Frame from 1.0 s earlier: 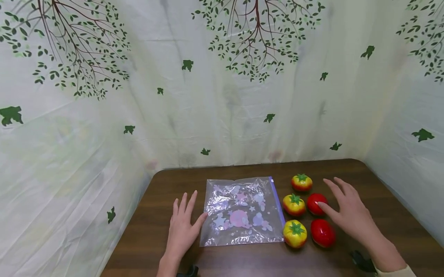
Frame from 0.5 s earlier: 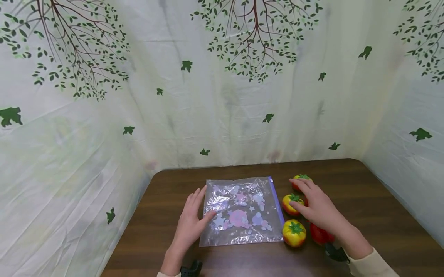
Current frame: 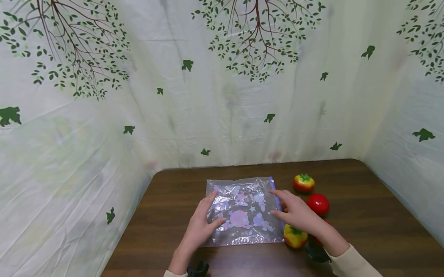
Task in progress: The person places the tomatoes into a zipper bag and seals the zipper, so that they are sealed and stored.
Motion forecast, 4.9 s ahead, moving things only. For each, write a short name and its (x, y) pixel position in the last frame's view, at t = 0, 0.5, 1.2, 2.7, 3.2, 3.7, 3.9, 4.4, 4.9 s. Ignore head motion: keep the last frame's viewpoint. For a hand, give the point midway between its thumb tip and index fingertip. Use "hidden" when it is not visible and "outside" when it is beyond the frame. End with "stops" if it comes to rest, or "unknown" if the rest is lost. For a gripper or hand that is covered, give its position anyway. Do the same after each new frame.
clear patterned zipper bag with purple zip: (241, 212) (242, 211) (242, 212) (238, 215) (237, 213) (236, 212) (237, 211) (235, 211) (231, 214)
left hand: (215, 205) (209, 206) (201, 209) (197, 216) (195, 212) (207, 200) (218, 194) (251, 190) (257, 191)
right hand: (262, 202) (261, 206) (265, 204) (266, 202) (264, 196) (262, 191) stops

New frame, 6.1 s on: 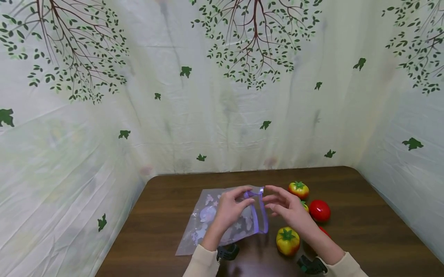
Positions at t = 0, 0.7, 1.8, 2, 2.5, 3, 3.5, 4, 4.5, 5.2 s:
yellow-red tomato with green top: (288, 242) (288, 242) (288, 242) (287, 242) (285, 241) (283, 241) (284, 240) (282, 233) (282, 227) (282, 221)
left hand: (247, 194) (239, 190) (237, 188) stops
right hand: (261, 195) (263, 210) (275, 237) (275, 238) (272, 240) (273, 241) (272, 240) (270, 233) (270, 227) (271, 220)

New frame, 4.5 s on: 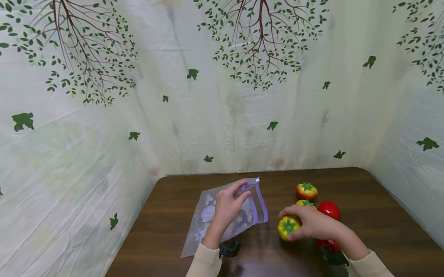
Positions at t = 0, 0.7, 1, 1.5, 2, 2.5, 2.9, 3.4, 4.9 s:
clear patterned zipper bag with purple zip: (225, 215) (225, 216) (225, 215) (226, 216) (228, 218) (229, 219) (231, 218) (233, 217) (237, 218)
yellow-red tomato with green top: (289, 229) (289, 222) (290, 218) (289, 209) (286, 204) (282, 202) (281, 202) (277, 204) (276, 205)
left hand: (242, 187) (242, 187) (243, 186) (244, 188) (245, 189) (248, 190) (249, 190) (251, 190) (256, 192)
right hand: (277, 228) (278, 221) (278, 218) (278, 208) (276, 202) (274, 198) (272, 198) (269, 200) (268, 202)

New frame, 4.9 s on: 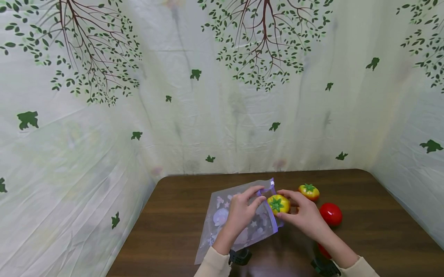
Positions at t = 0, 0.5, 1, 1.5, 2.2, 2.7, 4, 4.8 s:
yellow-red tomato with green top: (278, 205) (276, 210) (275, 210) (273, 211) (272, 214) (272, 214) (271, 216) (240, 231)
right hand: (271, 203) (268, 209) (267, 208) (267, 210) (265, 213) stops

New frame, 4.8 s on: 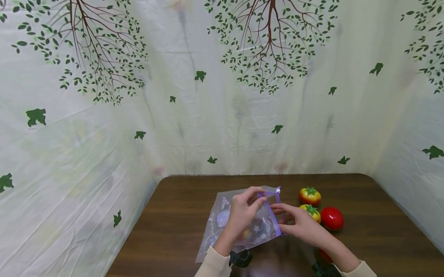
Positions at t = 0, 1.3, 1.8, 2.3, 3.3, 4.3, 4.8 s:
right hand: (266, 217) (272, 209) (281, 202) (288, 199) (312, 199) (318, 213) (318, 215)

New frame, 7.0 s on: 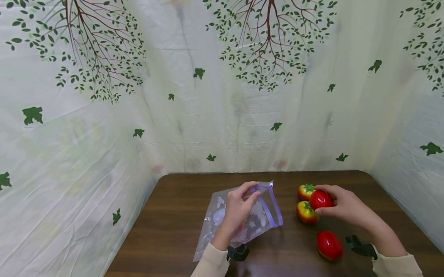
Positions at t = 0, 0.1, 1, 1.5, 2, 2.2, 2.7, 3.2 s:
glossy red tomato: (322, 201) (320, 201) (305, 203) (300, 205) (292, 205) (290, 205) (283, 208) (281, 208)
right hand: (307, 199) (305, 199) (292, 202) (287, 203) (280, 205) (278, 204) (273, 206) (270, 207)

